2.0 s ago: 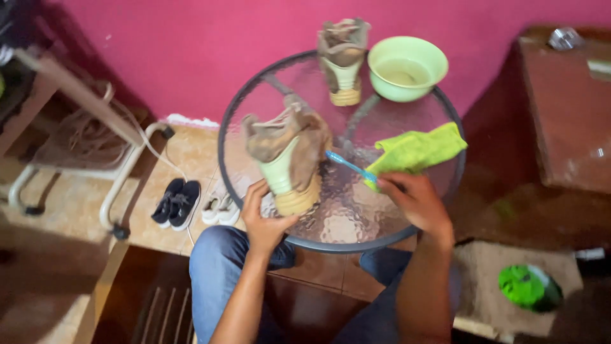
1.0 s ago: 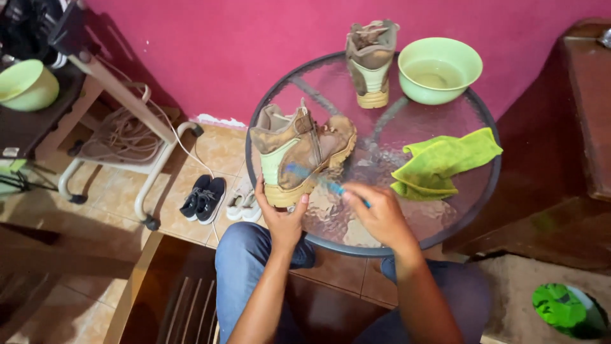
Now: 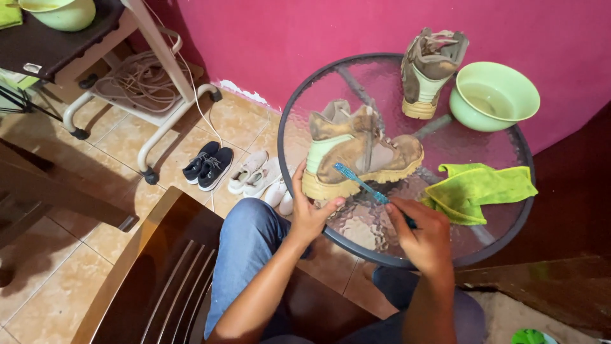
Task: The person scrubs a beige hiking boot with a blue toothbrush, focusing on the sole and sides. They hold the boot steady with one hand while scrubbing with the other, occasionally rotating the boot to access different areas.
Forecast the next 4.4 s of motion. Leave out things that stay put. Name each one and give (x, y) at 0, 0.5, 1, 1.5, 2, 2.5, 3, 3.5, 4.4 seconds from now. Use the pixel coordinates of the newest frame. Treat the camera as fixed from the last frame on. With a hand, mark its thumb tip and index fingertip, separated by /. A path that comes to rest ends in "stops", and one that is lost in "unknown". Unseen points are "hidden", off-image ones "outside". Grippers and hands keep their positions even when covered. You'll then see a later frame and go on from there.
beige hiking boot: (355, 153) (366, 159) (358, 153) (356, 149) (359, 151) (359, 153) (359, 151) (357, 151) (358, 158)
blue toothbrush: (372, 192) (356, 202) (374, 203) (369, 213) (386, 211) (369, 216) (389, 201) (366, 197) (388, 177)
left hand: (344, 202)/(303, 162) (358, 213)/(318, 164) (349, 199)/(306, 158) (349, 201)/(307, 158) (350, 203)/(310, 159) (351, 203)/(312, 158) (349, 202)/(309, 158) (351, 201)/(309, 161) (352, 203)/(314, 162)
right hand: (388, 207)/(384, 202) (373, 215)/(368, 209) (397, 217)/(393, 212) (388, 220)/(382, 216) (405, 221)/(399, 216) (384, 222)/(379, 219) (408, 211)/(404, 208) (381, 209)/(377, 204) (399, 193)/(400, 186)

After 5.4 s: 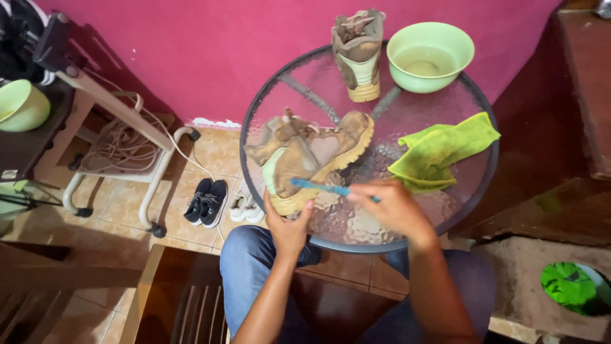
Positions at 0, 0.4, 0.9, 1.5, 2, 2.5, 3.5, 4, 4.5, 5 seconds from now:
beige hiking boot: (304, 160) (305, 157) (302, 158) (305, 156) (291, 146) (295, 148) (293, 150) (289, 121) (302, 134) (291, 127)
blue toothbrush: (334, 189) (343, 175) (350, 173) (343, 194) (357, 170) (365, 168) (367, 163) (383, 159) (366, 172) (315, 127)
left hand: (313, 203)/(268, 184) (314, 203)/(271, 186) (314, 199)/(269, 182) (309, 201)/(269, 178) (300, 190)/(261, 162) (309, 198)/(270, 163) (303, 195)/(273, 161) (271, 156)/(263, 141) (278, 168)/(265, 148) (276, 159)/(263, 146)
right hand: (353, 196)/(346, 189) (360, 191)/(357, 183) (367, 184)/(363, 179) (356, 202)/(351, 195) (366, 181)/(362, 180) (376, 180)/(374, 177) (377, 176)/(375, 174) (391, 177)/(389, 174) (376, 185)/(375, 181) (331, 129)/(331, 128)

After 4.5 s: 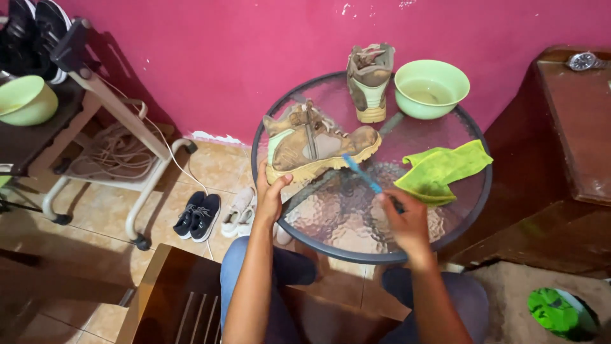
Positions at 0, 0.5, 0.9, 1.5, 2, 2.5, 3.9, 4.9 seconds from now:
blue toothbrush: (372, 183) (331, 137) (330, 159) (347, 145) (336, 158) (336, 162) (346, 152) (339, 164)
left hand: (289, 175)/(276, 156) (289, 166)/(276, 154) (295, 168)/(272, 154) (306, 173)/(278, 153) (299, 169)/(274, 154) (301, 169)/(275, 153) (309, 179)/(279, 153) (304, 174)/(281, 155)
right hand: (382, 196)/(381, 192) (346, 140)/(344, 139) (342, 161)/(346, 161) (355, 146)/(363, 151) (341, 162)/(349, 164) (345, 164)/(353, 168) (358, 154)/(363, 160) (346, 163)/(355, 169)

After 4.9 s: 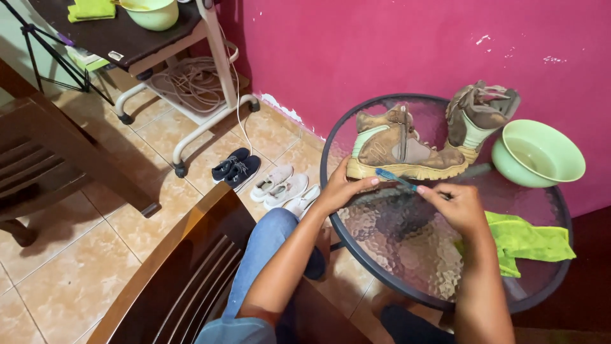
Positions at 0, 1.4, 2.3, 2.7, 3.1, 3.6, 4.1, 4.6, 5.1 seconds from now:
blue toothbrush: (411, 186) (417, 183) (410, 188) (418, 186) (432, 181) (415, 186) (428, 184) (423, 182) (422, 186)
right hand: (420, 189)/(425, 198) (423, 184)/(430, 194) (416, 190)/(424, 198) (426, 189)/(432, 196) (440, 187)/(449, 196) (423, 193)/(428, 201) (436, 189)/(442, 200) (432, 187)/(436, 200) (426, 189)/(435, 201)

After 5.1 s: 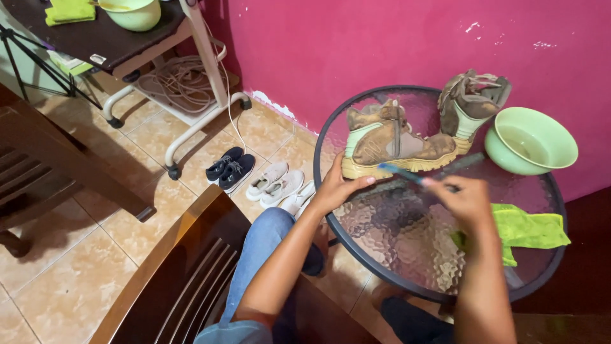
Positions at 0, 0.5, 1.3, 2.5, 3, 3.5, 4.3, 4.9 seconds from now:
blue toothbrush: (416, 179) (414, 172) (405, 176) (405, 176) (421, 168) (395, 174) (415, 158) (409, 161)
left hand: (381, 180)/(357, 148) (378, 179)/(353, 149) (378, 177)/(353, 148) (380, 179)/(355, 149) (385, 193)/(362, 151) (383, 189)/(359, 152) (388, 197)/(366, 153) (386, 188)/(371, 154)
right hand: (420, 181)/(430, 193) (421, 177)/(427, 186) (413, 179)/(420, 192) (413, 182)/(421, 192) (431, 173)/(437, 183) (405, 179)/(413, 185) (425, 167)/(429, 177) (419, 168)/(424, 180)

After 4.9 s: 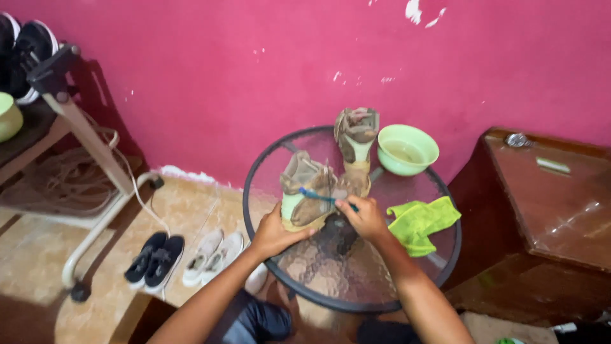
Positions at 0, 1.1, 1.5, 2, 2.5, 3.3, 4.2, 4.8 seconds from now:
beige hiking boot: (315, 191) (303, 190) (304, 183) stops
blue toothbrush: (328, 199) (321, 196) (319, 195) (327, 185) (321, 200) (327, 203) (300, 218) (319, 207)
left hand: (317, 232)/(295, 205) (298, 225)/(283, 197) (292, 212)/(280, 191) (290, 204)/(281, 188) (291, 205)/(281, 190) (289, 219)/(282, 190) (289, 222)/(284, 179) (289, 223)/(283, 180)
right hand: (338, 202)/(346, 211) (328, 197)/(337, 204) (331, 201)/(339, 205) (336, 188)/(345, 199) (328, 204)/(340, 214) (337, 204)/(348, 212) (310, 219)/(322, 226) (326, 209)/(342, 217)

